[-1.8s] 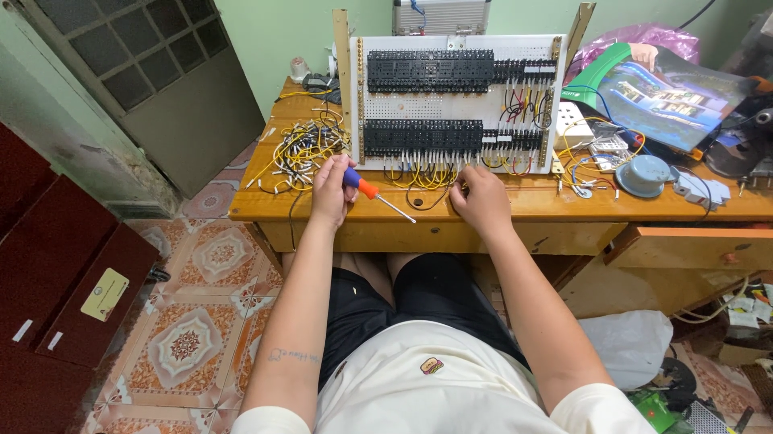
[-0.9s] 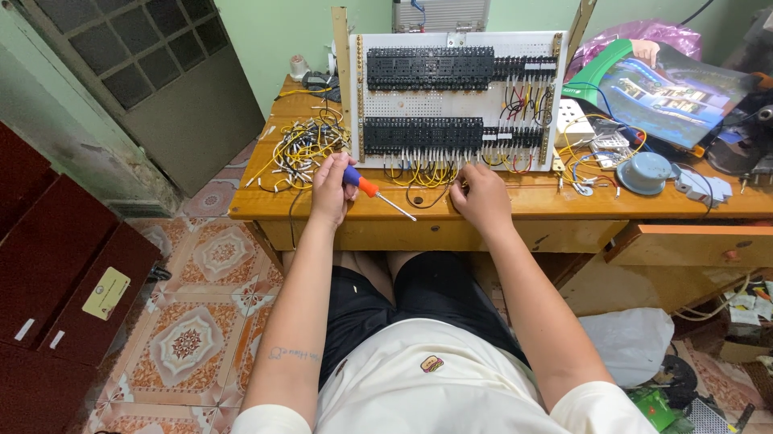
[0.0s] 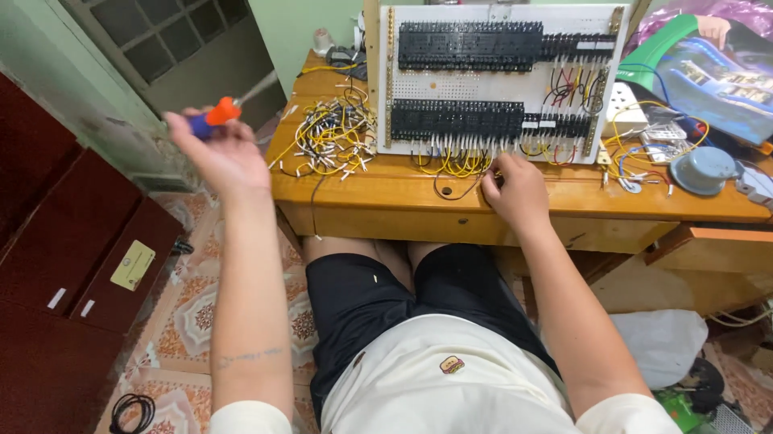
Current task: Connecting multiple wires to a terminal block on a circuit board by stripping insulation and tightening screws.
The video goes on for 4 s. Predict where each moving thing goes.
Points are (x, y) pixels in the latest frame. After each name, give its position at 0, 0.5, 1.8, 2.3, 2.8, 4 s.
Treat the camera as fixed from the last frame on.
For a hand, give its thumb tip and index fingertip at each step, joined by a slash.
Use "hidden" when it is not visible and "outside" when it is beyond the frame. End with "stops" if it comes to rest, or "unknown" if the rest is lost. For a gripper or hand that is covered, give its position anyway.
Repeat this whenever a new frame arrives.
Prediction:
blue and orange screwdriver: (225, 111) (257, 162) (267, 151) (306, 118) (258, 156) (403, 141)
left hand: (170, 118)/(193, 113) (309, 138)/(317, 139) (320, 114)/(319, 114) (315, 112)/(314, 111) (311, 114)/(311, 115) (419, 144)/(428, 137)
right hand: (487, 176)/(493, 172) (486, 179)/(491, 175) (486, 178)/(491, 177) (486, 179)/(492, 177) (486, 178)/(492, 176) (459, 193)/(466, 168)

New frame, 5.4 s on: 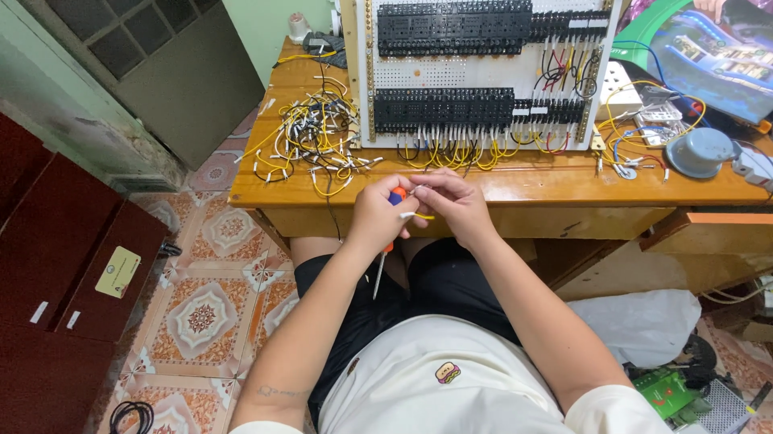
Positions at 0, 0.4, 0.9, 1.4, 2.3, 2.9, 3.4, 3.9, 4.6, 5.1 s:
blue and orange screwdriver: (388, 245) (375, 278) (386, 251) (397, 272) (370, 160) (394, 126) (407, 129) (408, 130) (414, 134) (401, 131)
short yellow wire with white ends: (419, 215) (407, 228) (422, 253) (424, 263) (414, 163) (414, 169) (413, 169) (416, 173) (412, 181) (411, 179)
left hand: (419, 200)/(424, 192) (382, 208)/(399, 204) (416, 235)/(411, 214) (412, 255)/(417, 261) (398, 158)/(381, 140) (407, 124)/(389, 116) (416, 132)/(399, 123) (407, 142)/(417, 92) (414, 142)/(421, 104) (401, 126)/(408, 84)
right hand: (416, 192)/(414, 176) (429, 212)/(428, 204) (435, 219)/(432, 218) (416, 240)/(416, 231) (418, 142)/(418, 136) (412, 144)/(413, 141) (411, 145)/(411, 140) (417, 147)/(415, 142) (409, 147)/(411, 143) (408, 154)/(407, 149)

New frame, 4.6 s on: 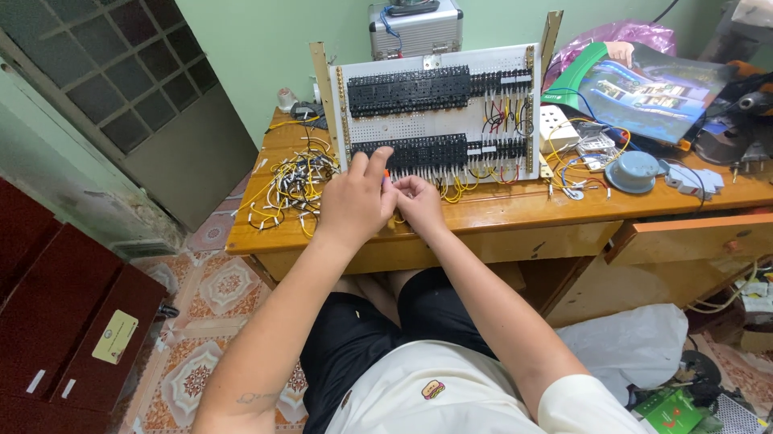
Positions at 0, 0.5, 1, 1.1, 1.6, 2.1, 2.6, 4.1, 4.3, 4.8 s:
blue and orange screwdriver: (386, 175) (375, 173) (379, 176) (379, 173) (378, 170) (371, 169) (371, 170) hidden (377, 167) (376, 167)
left hand: (387, 182)/(389, 150) (374, 169)/(376, 136) (387, 175)/(380, 149) (388, 173)/(379, 144) (386, 172)/(373, 140) (388, 169)/(350, 118) (384, 175)/(357, 125) (392, 166)/(383, 138) (383, 166)/(377, 124) (382, 168)/(376, 127)
right hand: (388, 188)/(390, 185) (388, 194)/(387, 191) (389, 185)/(388, 179) (389, 185)/(386, 179) (383, 185)/(391, 184) (397, 188)/(404, 184) (397, 187)/(411, 181) (384, 178)/(387, 183) stops

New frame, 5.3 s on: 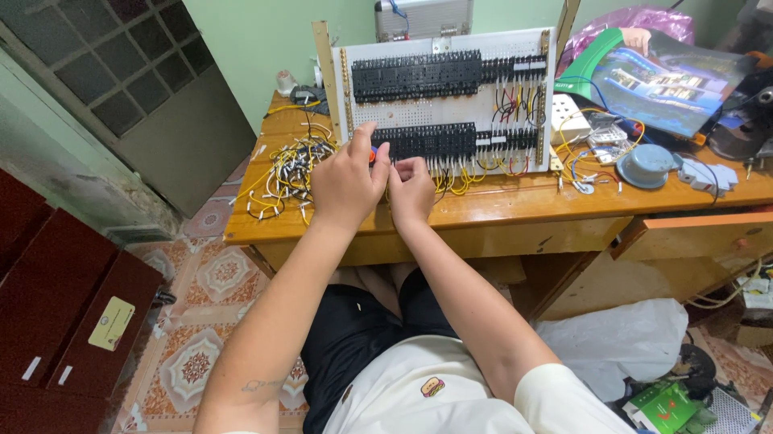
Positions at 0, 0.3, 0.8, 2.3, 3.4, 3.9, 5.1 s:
left hand: (386, 147)/(374, 127) (383, 146)/(363, 121) (385, 150)/(381, 105) (396, 153)/(392, 115) (388, 167)/(392, 149) (388, 160)/(402, 149) (386, 165)/(396, 156)
right hand: (390, 169)/(395, 168) (391, 169)/(403, 164) (388, 162)/(400, 165) (393, 155)/(399, 166) (389, 173)/(400, 166) (383, 175)/(397, 168) (388, 201)/(394, 187)

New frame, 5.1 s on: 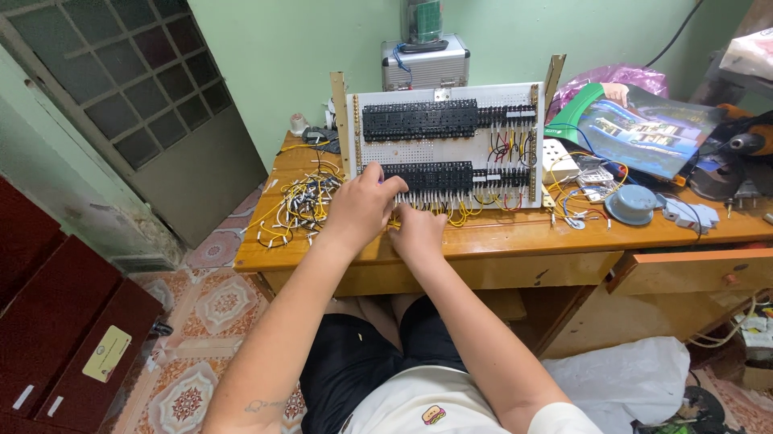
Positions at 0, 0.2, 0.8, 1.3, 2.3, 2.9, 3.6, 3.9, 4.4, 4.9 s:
blue and orange screwdriver: hidden hidden (381, 180) (383, 180) (370, 193) (377, 198) (363, 195) (358, 194) (374, 196) (373, 195)
left hand: (390, 198)/(399, 190) (391, 199)/(399, 191) (389, 197)/(400, 192) (389, 198)/(402, 188) (367, 202)/(377, 188) (371, 206)/(382, 194) (368, 205)/(385, 174) (372, 193)/(361, 173) (371, 205)/(376, 174) (377, 202)/(375, 184)
right hand: (390, 232)/(396, 219) (392, 224)/(391, 210) (397, 230)/(389, 229) (386, 231)/(389, 228) (399, 237)/(400, 237) (402, 220)/(403, 217) (388, 228)/(392, 227) (396, 217)/(398, 216) (377, 220)/(381, 213) (381, 208)/(379, 212)

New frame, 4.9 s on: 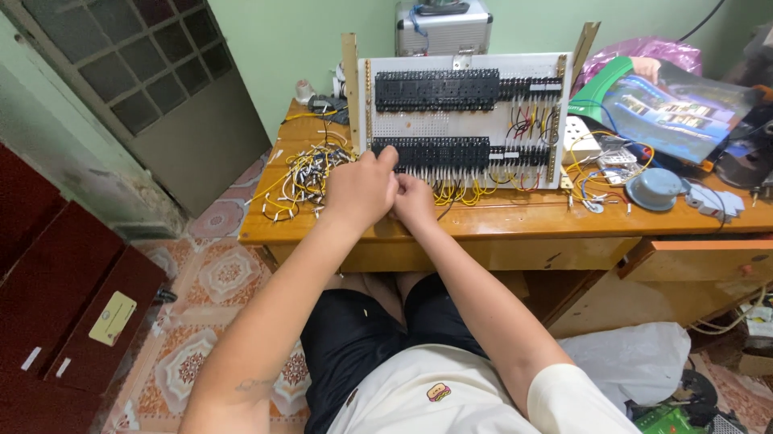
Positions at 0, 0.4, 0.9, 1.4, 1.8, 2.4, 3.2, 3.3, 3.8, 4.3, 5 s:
left hand: (389, 177)/(388, 157) (392, 164)/(373, 163) (386, 174)/(381, 135) (387, 175)/(390, 147) (389, 160)/(379, 146) (395, 177)/(392, 157) (391, 167)/(386, 143) (389, 162)/(380, 137) (390, 175)/(387, 146) (398, 168)/(380, 162) (395, 168)/(381, 145)

